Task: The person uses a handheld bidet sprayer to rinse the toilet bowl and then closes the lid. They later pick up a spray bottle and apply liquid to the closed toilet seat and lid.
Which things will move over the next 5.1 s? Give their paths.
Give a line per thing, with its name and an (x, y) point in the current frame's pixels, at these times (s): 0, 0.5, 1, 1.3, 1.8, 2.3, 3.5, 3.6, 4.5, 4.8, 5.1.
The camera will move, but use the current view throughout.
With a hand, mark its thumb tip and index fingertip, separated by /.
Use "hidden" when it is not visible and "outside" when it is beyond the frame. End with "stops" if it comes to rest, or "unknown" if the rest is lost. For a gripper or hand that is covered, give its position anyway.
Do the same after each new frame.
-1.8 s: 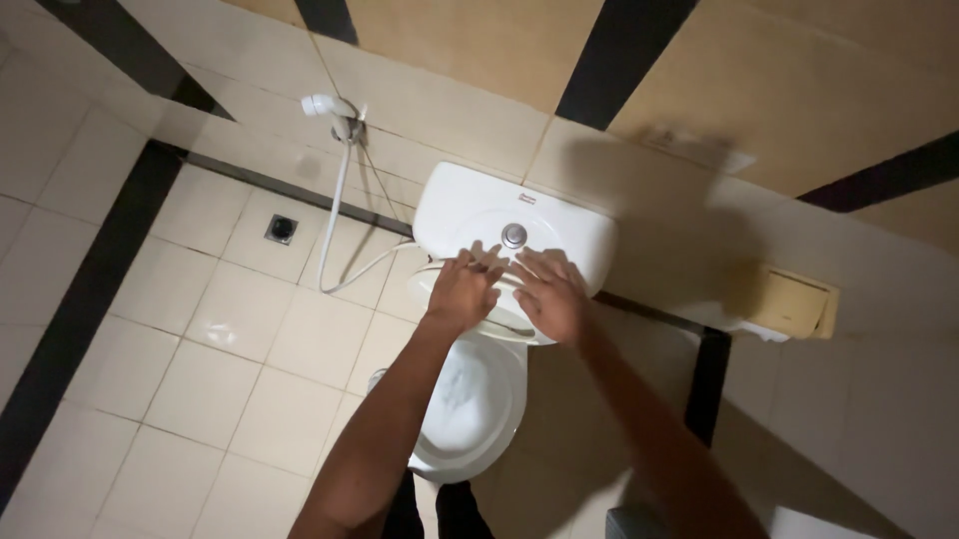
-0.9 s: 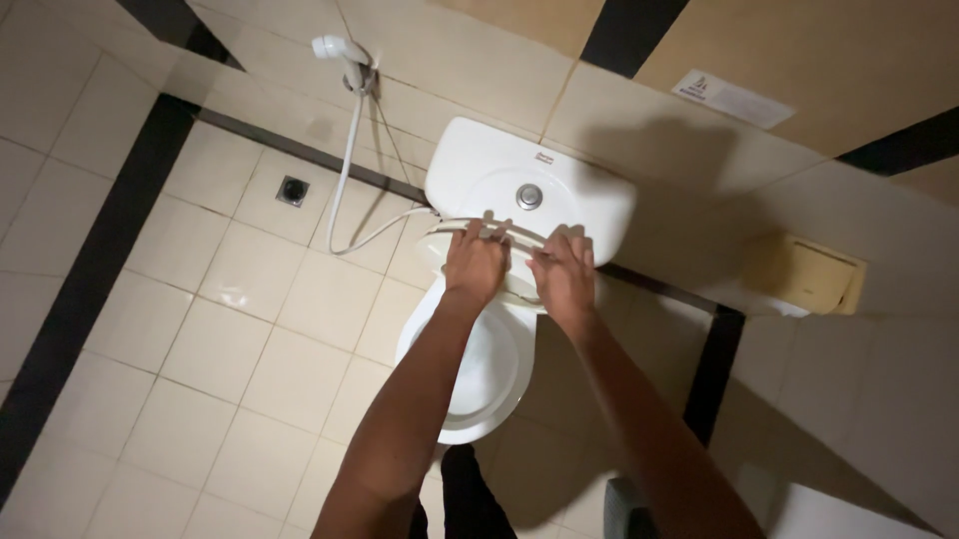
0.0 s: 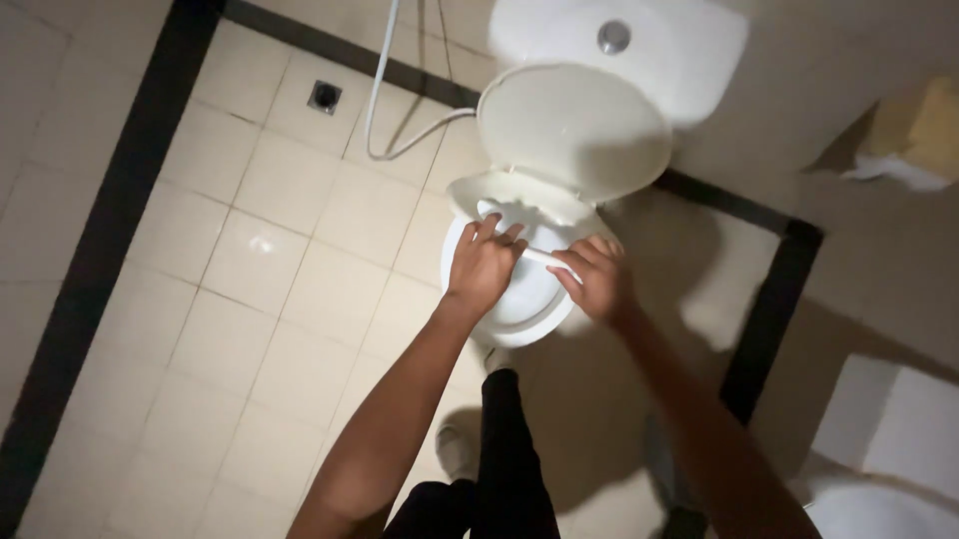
white toilet seat ring: (532, 228) (498, 283) (496, 290) (516, 304) (516, 304) (516, 304) (516, 304) (516, 304) hidden hidden hidden
white toilet lid: (574, 132) (574, 132) (574, 132) (574, 132) (574, 132) (574, 132) (563, 198) (562, 201) (519, 264) stops
left hand: (507, 253)/(518, 241) (469, 341)/(479, 314) (460, 361)/(466, 310) (464, 372)/(461, 315) (480, 320)/(468, 269) (547, 196)/(550, 153) (542, 192)/(539, 196) (534, 205)/(536, 206) (454, 366)/(465, 322) (455, 362)/(448, 310) (454, 344)/(439, 297)
right hand: (552, 271)/(555, 256) (503, 357)/(505, 339) (495, 372)/(497, 361) (494, 379)/(499, 367) (522, 328)/(531, 310) (608, 210)/(622, 179) (606, 209)/(611, 207) (600, 220)/(604, 212) (508, 379)/(498, 357) (507, 367)/(498, 344) (514, 356)/(512, 331)

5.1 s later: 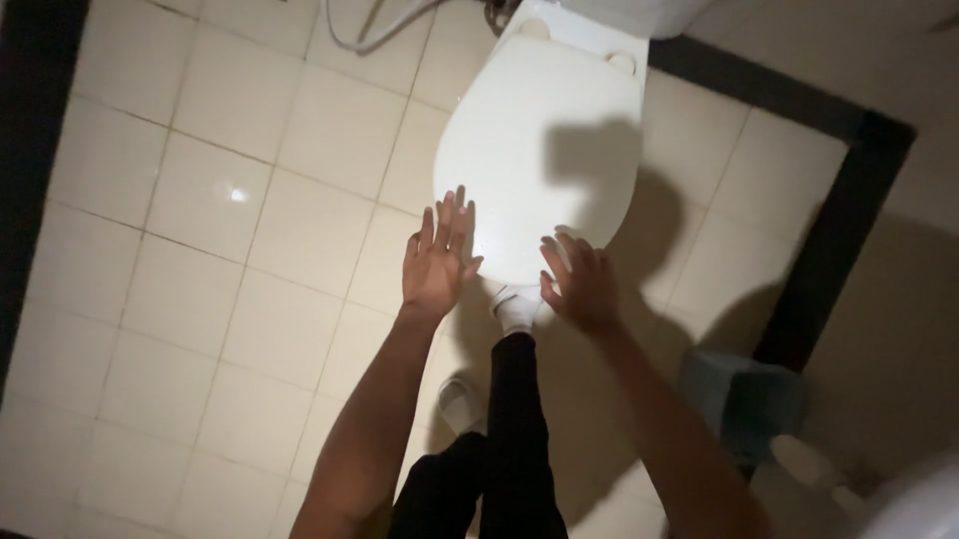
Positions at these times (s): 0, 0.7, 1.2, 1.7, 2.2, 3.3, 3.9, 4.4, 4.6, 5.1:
left hand: (477, 263)/(461, 204) (443, 210)/(399, 70) outside unknown
right hand: (546, 276)/(546, 245) (708, 206)/(758, 71) outside/(694, 371) unknown

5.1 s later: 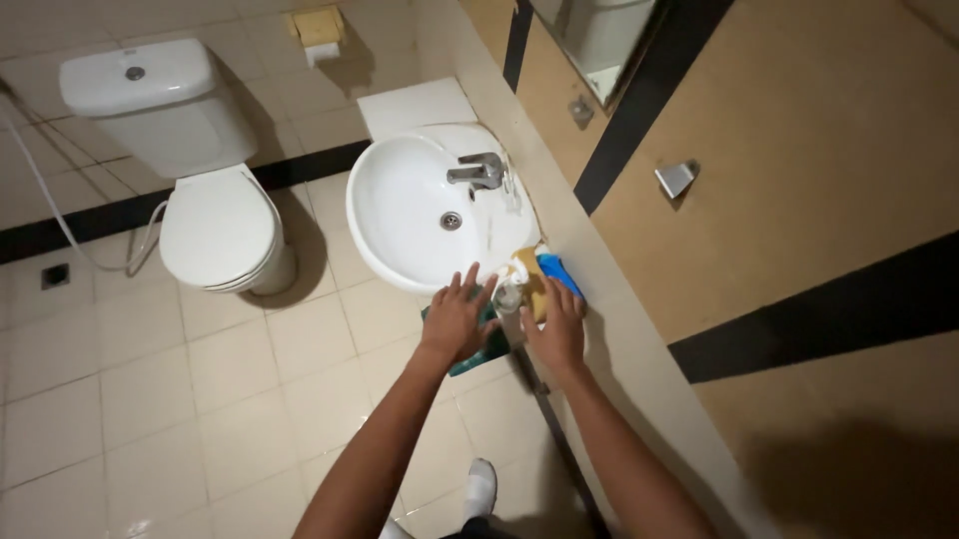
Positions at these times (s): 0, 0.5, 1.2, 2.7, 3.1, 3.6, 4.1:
clear spray bottle with white nozzle: (511, 289) (511, 289) (516, 285) (353, 338) (307, 377) (233, 423) (145, 409)
left hand: (496, 324)/(493, 275) (533, 306)/(530, 262) (506, 303)/(506, 262) (296, 360)/(298, 330) (253, 416)/(219, 393) (169, 488)/(126, 471) (50, 479)/(25, 443)
right hand: (524, 311)/(545, 276) (537, 290)/(540, 267) (522, 282)/(530, 272) (346, 369)/(341, 338) (290, 415)/(286, 387) (214, 473)/(167, 430) (117, 444)/(54, 416)

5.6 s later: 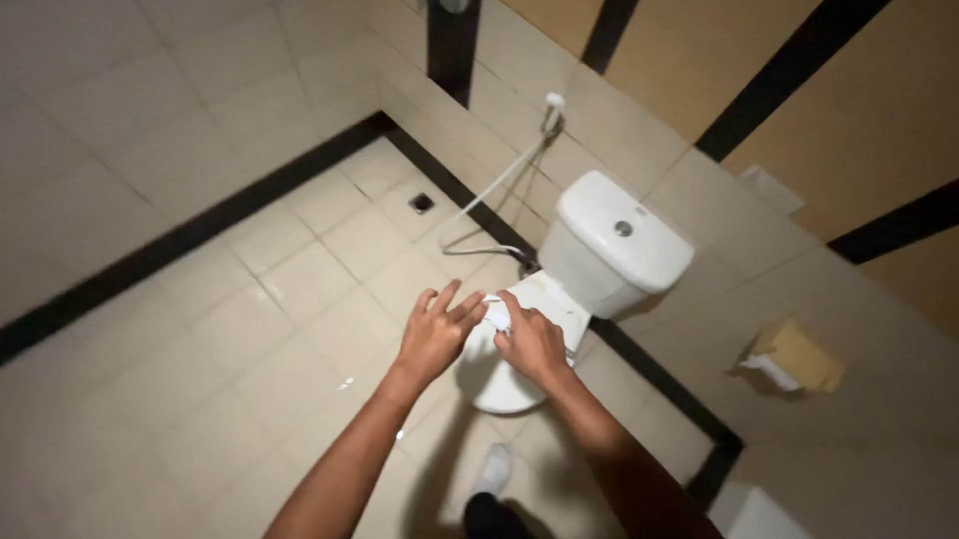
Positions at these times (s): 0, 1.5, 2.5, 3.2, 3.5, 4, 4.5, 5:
clear spray bottle with white nozzle: (499, 316) (619, 250) (662, 264) (680, 276) (676, 283) (663, 277) (644, 272) (639, 266)
left hand: (464, 321)/(482, 305) (597, 248)/(610, 230) (642, 264)/(649, 252) (664, 271)/(668, 264) (662, 277)/(666, 274) (640, 273)/(649, 260) (623, 270)/(632, 254) (613, 268)/(621, 250)
right hand: (500, 335)/(503, 292) (610, 257)/(619, 236) (655, 272)/(658, 250) (672, 285)/(680, 261) (670, 294)/(676, 286) (665, 293)/(657, 259) (646, 285)/(643, 266) (634, 279)/(638, 248)

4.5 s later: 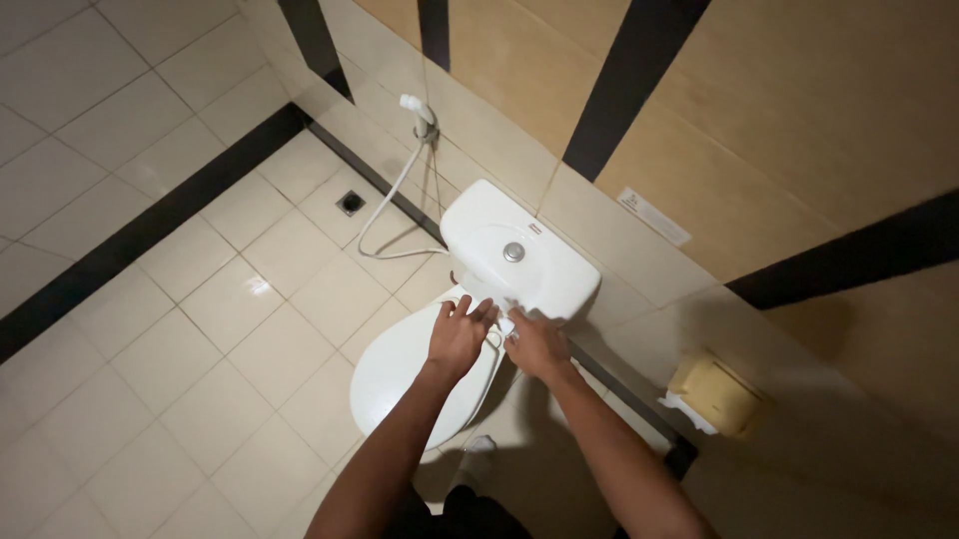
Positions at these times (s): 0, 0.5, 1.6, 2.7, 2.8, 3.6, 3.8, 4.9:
clear spray bottle with white nozzle: (506, 326) (495, 322) (461, 316) (416, 331) (412, 335) (421, 340) (430, 340) (460, 359)
left hand: (476, 329)/(490, 306) (462, 328)/(475, 302) (432, 325)/(445, 300) (386, 337)/(403, 314) (384, 340)/(401, 315) (399, 339)/(415, 322) (404, 341)/(421, 325) (435, 359)/(451, 346)
right hand: (510, 341)/(511, 315) (488, 340)/(497, 297) (455, 332)/(463, 293) (412, 342)/(420, 311) (406, 343)/(416, 312) (415, 346)/(431, 316) (428, 349)/(438, 329) (457, 368)/(468, 355)

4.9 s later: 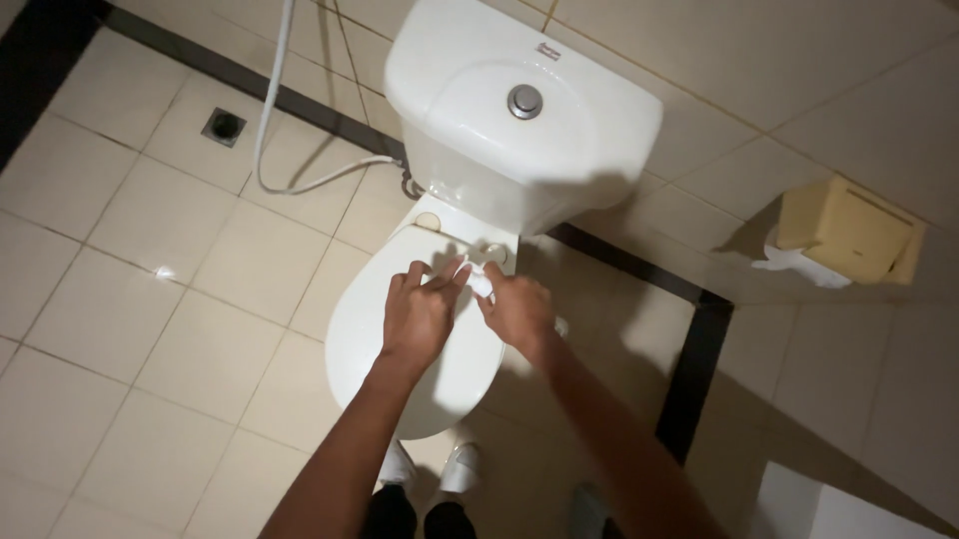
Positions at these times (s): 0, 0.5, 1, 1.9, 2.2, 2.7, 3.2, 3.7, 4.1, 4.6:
clear spray bottle with white nozzle: (481, 283) (489, 289) (515, 301) (480, 310) (475, 321) (467, 341) (439, 342) (395, 336) stops
left hand: (445, 297)/(464, 269) (455, 297)/(473, 272) (485, 311)/(504, 285) (452, 319)/(467, 305) (450, 326)/(464, 312) (439, 344)/(456, 333) (411, 343)/(425, 335) (374, 344)/(377, 335) (369, 340)/(370, 331) (382, 343)/(382, 333)
right hand: (477, 297)/(486, 272) (485, 301)/(494, 273) (506, 308)/(519, 287) (476, 319)/(489, 289) (467, 324)/(485, 293) (462, 346)/(477, 314) (434, 349)/(445, 319) (392, 341)/(400, 313) (398, 350)/(397, 307) (397, 345)/(409, 323)

